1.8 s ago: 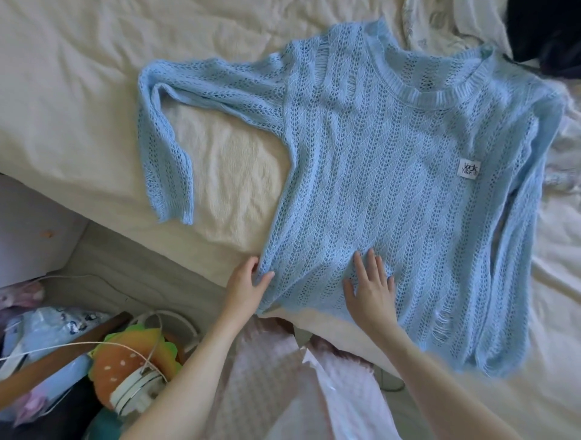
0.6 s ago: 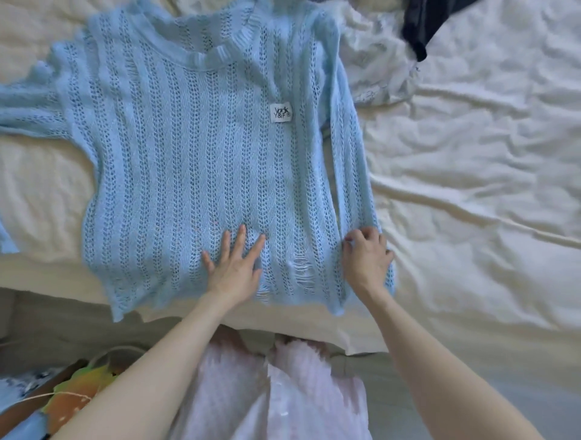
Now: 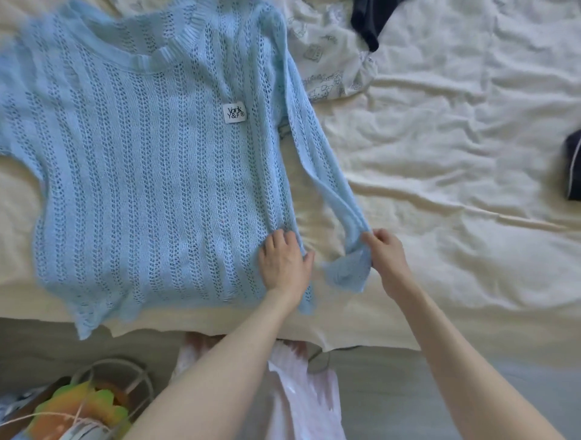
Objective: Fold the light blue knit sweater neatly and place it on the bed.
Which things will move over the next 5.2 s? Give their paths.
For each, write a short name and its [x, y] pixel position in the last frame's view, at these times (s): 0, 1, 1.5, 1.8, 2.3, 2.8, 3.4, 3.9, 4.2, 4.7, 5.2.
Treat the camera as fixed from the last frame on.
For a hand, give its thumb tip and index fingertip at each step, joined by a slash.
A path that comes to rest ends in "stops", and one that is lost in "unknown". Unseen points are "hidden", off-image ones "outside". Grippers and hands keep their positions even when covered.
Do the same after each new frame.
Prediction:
light blue knit sweater: [163, 163] [156, 152] [173, 165] [178, 154] [186, 146] [179, 155] [174, 158] [168, 167] [172, 171] [156, 167] [125, 162]
left hand: [310, 245]/[289, 235] [224, 196]/[223, 193] [186, 108]/[183, 97] [240, 22]/[228, 21] [273, 14]/outside [250, 46]/[238, 34] [141, 235]/[137, 237] [96, 238]/[102, 231] [71, 249]/[70, 244] outside outside
right hand: [362, 237]/[364, 243] [285, 221]/[277, 222] [265, 118]/[263, 131] [272, 98]/[261, 103] [297, 106]/[294, 105] [280, 116]/[276, 117] [172, 221]/[174, 225] [142, 266]/[144, 264] [150, 268]/[157, 275] [82, 245]/[85, 211] [91, 243]/[100, 207]

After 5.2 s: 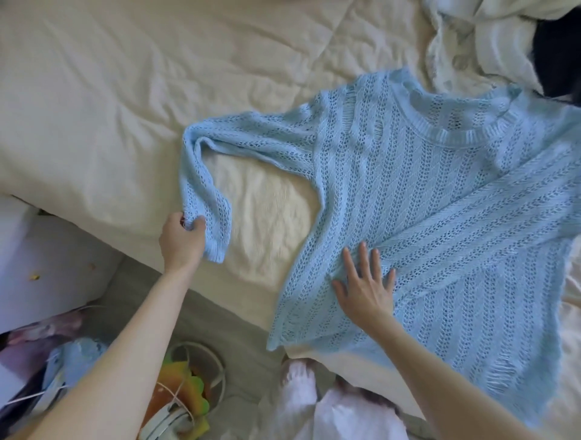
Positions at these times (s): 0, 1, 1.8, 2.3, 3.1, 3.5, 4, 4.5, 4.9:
light blue knit sweater: [431, 231] [444, 240] [446, 243] [439, 240] [415, 213] [408, 207] [424, 219] [419, 229] [436, 253]
left hand: [197, 216]/[193, 224] [463, 357]/[462, 326] [464, 346]/[483, 324] [466, 349]/[478, 333] [320, 186]/[320, 174] [303, 180]/[303, 169] [301, 224]/[296, 227] [302, 340]/[296, 334] [292, 373]/[284, 361]
right hand: [333, 276]/[346, 245] [484, 338]/[502, 319] [533, 349]/[530, 347] [568, 335]/[558, 329] [363, 115]/[369, 116] [340, 94]/[344, 93] [379, 245]/[378, 222] [481, 372]/[488, 344] [516, 400]/[515, 401]

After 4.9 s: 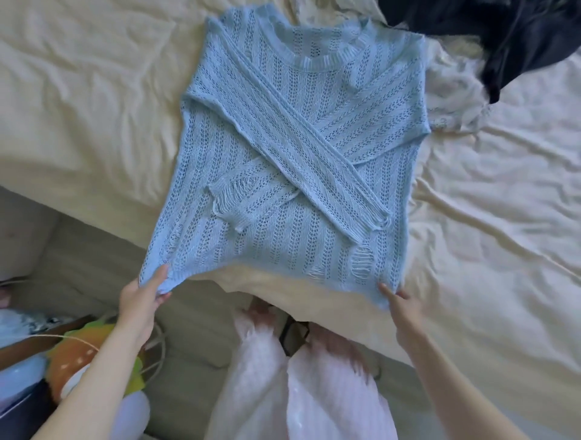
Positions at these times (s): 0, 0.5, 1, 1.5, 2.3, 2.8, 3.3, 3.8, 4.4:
light blue knit sweater: [295, 154] [296, 175] [291, 211] [306, 149] [314, 99] [316, 107] [316, 109] stops
left hand: [166, 266]/[165, 262] [145, 299]/[148, 295] [104, 307]/[107, 303] [118, 132]/[110, 131] outside [276, 52]/[271, 66] [257, 21]/[257, 23] [274, 130]/[264, 130] [197, 146]/[189, 155]
right hand: [379, 283]/[380, 285] [411, 327]/[408, 324] [441, 356]/[435, 355] [489, 215]/[478, 215] [465, 51]/[456, 61] [393, 59]/[387, 77] [413, 35]/[407, 35] [348, 150]/[351, 139] [318, 160]/[320, 139]

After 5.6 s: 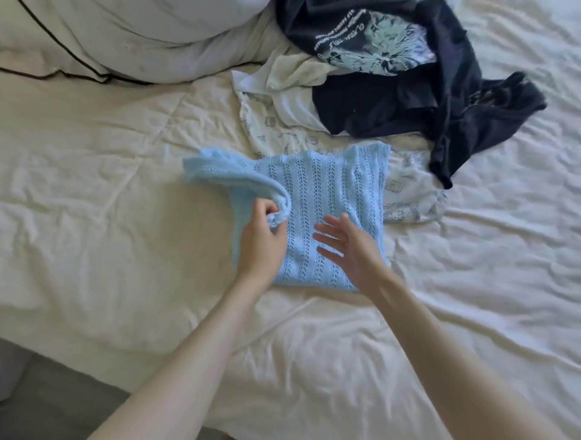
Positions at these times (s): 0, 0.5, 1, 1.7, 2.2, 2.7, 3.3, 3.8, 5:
light blue knit sweater: [304, 213] [322, 218] [327, 220] [328, 217] [325, 220] [331, 292] [338, 301] [335, 293] [336, 316]
left hand: [281, 217]/[275, 213] [290, 285]/[302, 250] [320, 276]/[322, 250] [325, 276]/[325, 248] [270, 254]/[266, 256] [281, 334]/[278, 336] [258, 285]/[264, 288] [286, 289]/[268, 279] [281, 299]/[277, 300]
right hand: [339, 214]/[320, 219] [350, 261]/[351, 261] [376, 244]/[386, 233] [342, 208]/[343, 180] [373, 253]/[369, 260] [383, 347]/[385, 348] [394, 281]/[391, 291] [356, 320]/[354, 290] [392, 316]/[391, 317]

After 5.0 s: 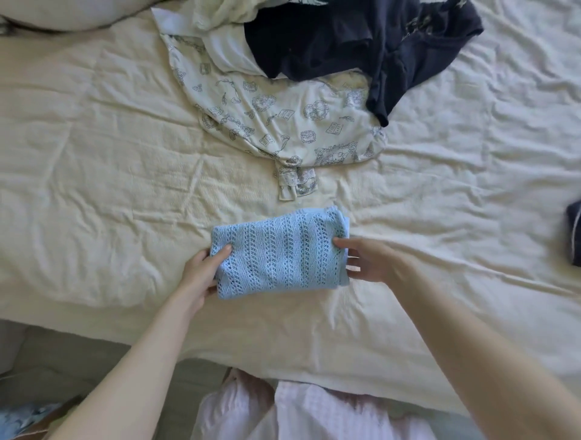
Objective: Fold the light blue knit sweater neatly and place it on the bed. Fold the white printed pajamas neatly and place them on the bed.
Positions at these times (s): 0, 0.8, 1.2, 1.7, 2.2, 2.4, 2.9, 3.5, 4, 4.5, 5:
light blue knit sweater: [281, 252] outside outside outside outside outside outside outside outside outside outside
left hand: [230, 244]/[229, 246] outside outside outside outside outside outside outside outside outside outside
right hand: [330, 246]/[330, 247] outside outside outside outside outside outside outside outside outside outside

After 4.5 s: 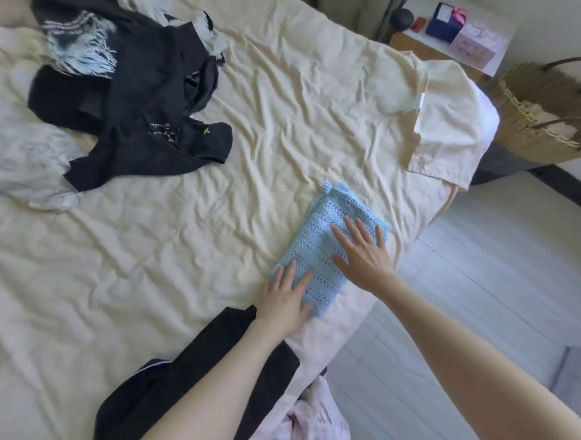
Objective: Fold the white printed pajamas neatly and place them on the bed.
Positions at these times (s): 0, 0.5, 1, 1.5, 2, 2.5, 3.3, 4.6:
light blue knit sweater: [327, 247] [332, 234] stops
white printed pajamas: [32, 159] [32, 159] [32, 159] [32, 159] [32, 159] [32, 159] [32, 159] outside
left hand: [308, 300]/[308, 266] outside/[78, 436] unknown
right hand: [331, 252]/[333, 222] outside/[134, 379] unknown

